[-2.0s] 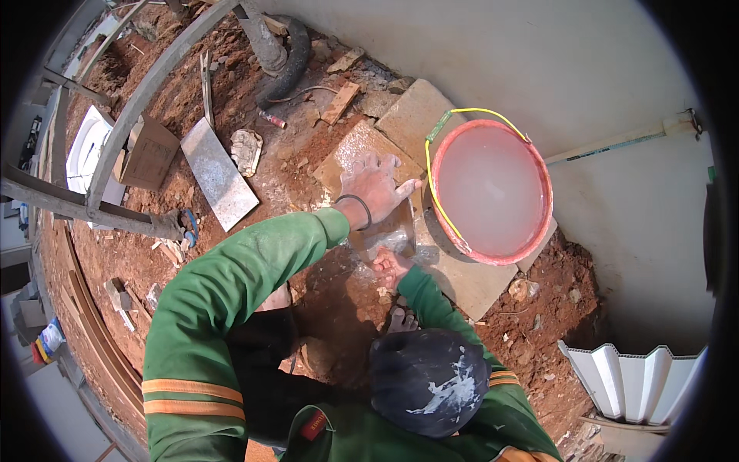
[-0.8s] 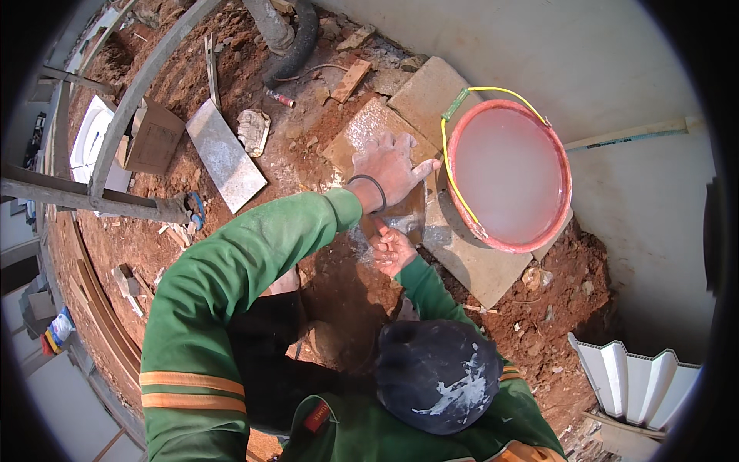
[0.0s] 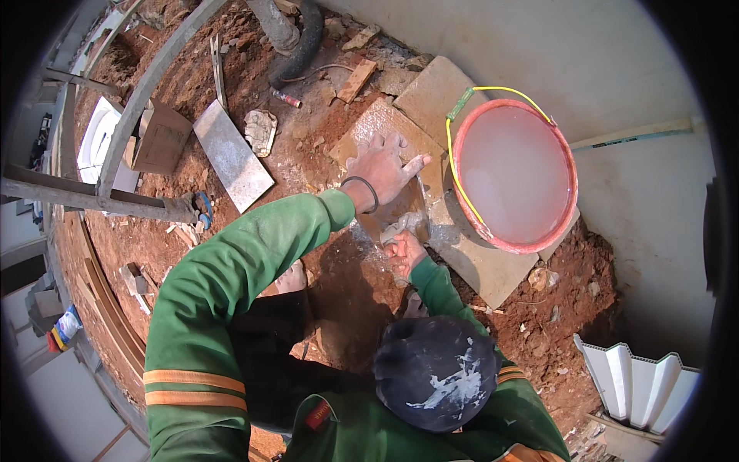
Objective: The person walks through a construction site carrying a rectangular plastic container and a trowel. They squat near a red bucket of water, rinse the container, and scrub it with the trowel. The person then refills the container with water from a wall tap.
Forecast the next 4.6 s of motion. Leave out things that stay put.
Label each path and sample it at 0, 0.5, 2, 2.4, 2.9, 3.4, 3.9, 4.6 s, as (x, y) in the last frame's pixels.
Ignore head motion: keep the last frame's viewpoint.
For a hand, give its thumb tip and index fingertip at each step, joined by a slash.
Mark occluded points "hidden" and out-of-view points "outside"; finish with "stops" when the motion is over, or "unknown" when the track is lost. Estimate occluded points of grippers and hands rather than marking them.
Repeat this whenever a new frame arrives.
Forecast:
brown rectangular plastic container: (400, 211) (385, 210) (384, 207) (380, 208) (381, 207) (377, 185) (376, 218) (385, 217)
wide steel scraper trowel with wooden handle: hidden hidden hidden hidden (533, 182) (506, 169) (365, 195) (365, 202)
left hand: (423, 167)/(399, 149) (396, 157)/(373, 149) (393, 150)/(377, 148) (389, 150)/(370, 152) (395, 158)/(365, 149) (353, 127)/(346, 139) (353, 168)/(351, 170) (362, 172)/(357, 173)
right hand: (387, 236)/(386, 233) (401, 218)/(402, 223) (495, 183)/(497, 180) (501, 185)/(498, 180) (548, 183)/(544, 173) (519, 192)/(527, 167) (368, 215)/(365, 198) (367, 211)/(368, 199)

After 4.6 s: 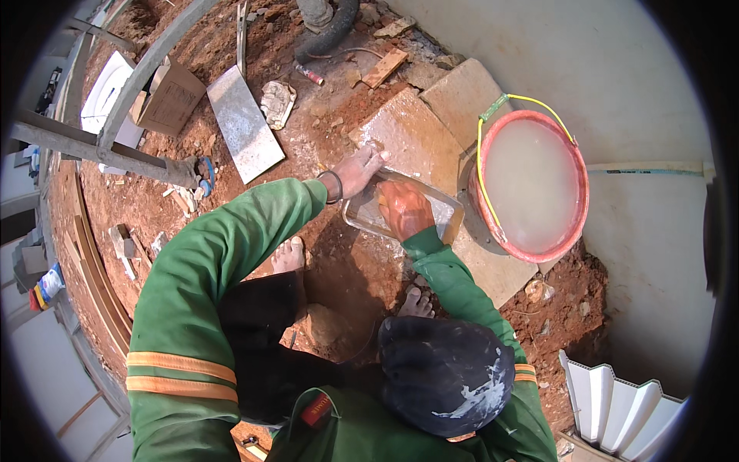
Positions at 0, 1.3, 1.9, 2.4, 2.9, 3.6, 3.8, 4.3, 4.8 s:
brown rectangular plastic container: (401, 208) (406, 221) (410, 226) (409, 219) (415, 220) (412, 227) (408, 225) (420, 221) (422, 219)
wide steel scraper trowel with wooden handle: (385, 189) (394, 213) (396, 220) (398, 231) (394, 228) (437, 208) (413, 210) (409, 198) (413, 188)
left hand: (386, 159)/(378, 159) (393, 172)/(386, 167) (408, 174)/(396, 175) (409, 178)/(400, 168) (415, 173)/(402, 169) (410, 177)/(401, 177) (401, 185)/(408, 174) (400, 179)/(408, 168) (411, 169)/(412, 174)
right hand: (386, 199)/(388, 187) (390, 225)/(392, 218) (399, 230)/(398, 216) (408, 237)/(410, 222) (403, 232)/(407, 218) (428, 214)/(438, 201) (416, 218)/(429, 205) (411, 211)/(422, 201) (409, 203)/(421, 188)

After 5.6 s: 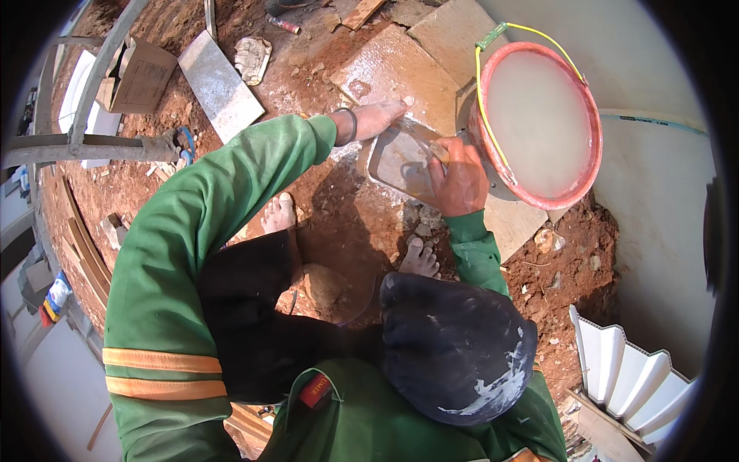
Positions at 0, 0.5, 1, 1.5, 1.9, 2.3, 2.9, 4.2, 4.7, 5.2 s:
brown rectangular plastic container: (416, 165) (413, 163) (419, 170) (419, 168) (389, 152) (402, 137) (423, 152) (412, 135) stops
wide steel scraper trowel with wooden handle: (436, 154) (453, 159) (410, 150) (408, 162) (466, 177) (450, 193) (441, 148) (446, 135) (439, 128) (427, 132)
left hand: (411, 103)/(405, 121) (401, 114)/(399, 117) (401, 126)/(412, 121) (404, 123)/(391, 124) (413, 97)/(380, 100) (462, 111)/(420, 83) (489, 106)/(461, 92) (489, 101)/(465, 82) (486, 92)/(460, 79) (490, 92)/(462, 76)
right hand: (436, 161)/(440, 145) (445, 162)/(449, 147) (416, 163)/(419, 152) (421, 178)/(421, 159) (464, 186)/(477, 179) (453, 200)/(466, 176) (447, 162)/(451, 150) (448, 157)/(456, 133) (433, 148)/(444, 140) (428, 146)/(440, 139)

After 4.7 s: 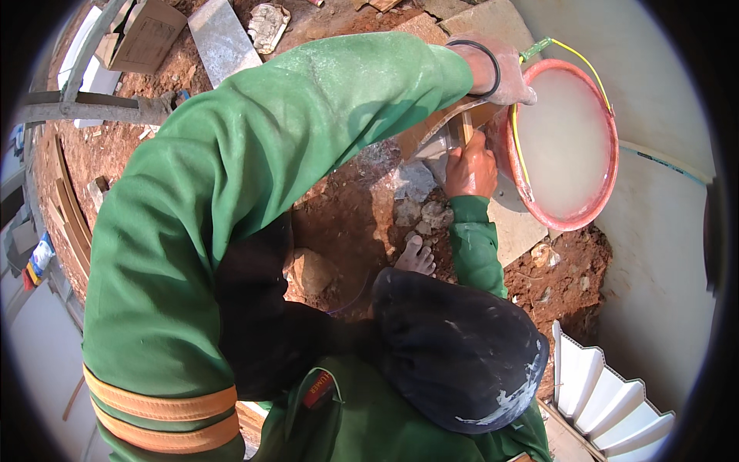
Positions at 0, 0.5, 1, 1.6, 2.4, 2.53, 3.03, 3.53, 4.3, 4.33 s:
brown rectangular plastic container: (439, 131) (439, 131) (440, 125) (436, 121) (441, 138) (440, 136) (434, 133) (400, 133) (422, 86) (413, 81)
wide steel scraper trowel with wooden handle: (461, 129) (447, 130) (451, 125) (430, 135) (427, 143) (404, 142) (423, 141) (487, 182) (571, 137) (575, 141)
left hand: (522, 105)/(494, 85) (524, 105)/(496, 83) (521, 98)/(485, 79) (502, 94)/(462, 78) (486, 104)/(459, 91) (483, 104)/(458, 90) (477, 99)/(453, 88) (430, 107)/(405, 75) (437, 35)/(403, 38) (429, 35)/(398, 33)
right hand: (451, 148)/(464, 142) (447, 145)/(459, 140) (441, 141)/(450, 141) (426, 150)/(441, 145) (427, 156)/(439, 155) (416, 159)/(428, 155) (421, 157)/(434, 152) (501, 202)/(513, 178) (577, 142)/(578, 131) (582, 149)/(585, 141)

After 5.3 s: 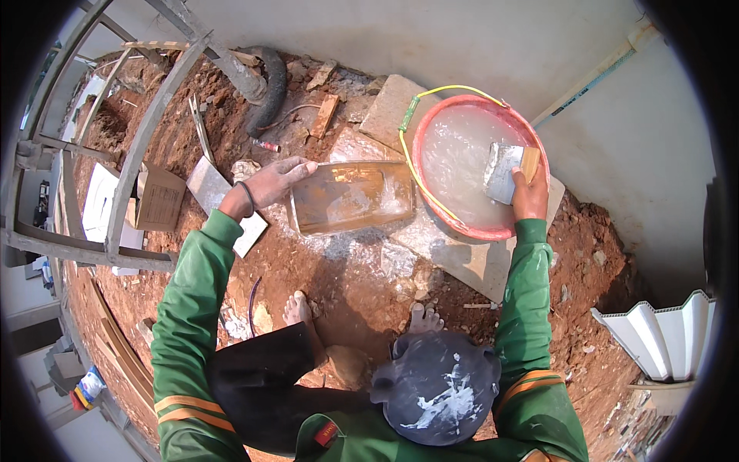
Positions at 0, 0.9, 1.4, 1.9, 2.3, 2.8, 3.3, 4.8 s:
brown rectangular plastic container: (351, 196) (384, 217) (379, 238) (397, 234) (390, 230) (395, 225) (391, 226) (382, 217)
wide steel scraper trowel with wooden handle: (510, 173) (469, 158) (497, 164) (463, 170) (473, 183) (473, 184) (495, 168) (494, 170)
left hand: (321, 167)/(316, 170) (388, 181)/(393, 172) (379, 192)/(376, 187) (384, 191)/(387, 169) (409, 215)/(396, 191) (415, 217)/(416, 193) (411, 215)/(413, 193) (443, 221)/(417, 192)
right hand: (518, 169)/(528, 162) (476, 160)/(483, 151) (498, 155)/(502, 149) (478, 166)/(478, 159) (483, 187)/(492, 178) (477, 191)/(487, 180) (497, 177)/(510, 164) (513, 166)/(510, 152)

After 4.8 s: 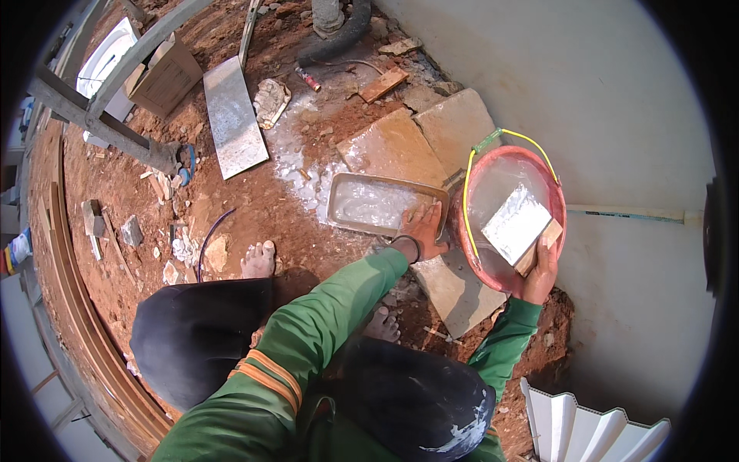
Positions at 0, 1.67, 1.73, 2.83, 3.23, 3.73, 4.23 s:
brown rectangular plastic container: (387, 208) (371, 203) (374, 204) (373, 210) (382, 206) (390, 208) (399, 197)
wide steel scraper trowel with wooden handle: (522, 229) (532, 237) (531, 242) (525, 231) (518, 227) (517, 229) (522, 244)
left hand: (443, 242)/(432, 203) (416, 234)/(419, 201) (414, 234)/(419, 206) (381, 240)/(395, 219) (388, 226)/(395, 215) (413, 220)/(431, 198) (426, 191)/(431, 174)
right hand: (541, 236)/(542, 221) (536, 243)/(552, 240) (536, 244)/(550, 241) (532, 231)/(536, 223) (544, 233)/(539, 220) (545, 238)/(543, 223) (533, 252)/(540, 246)

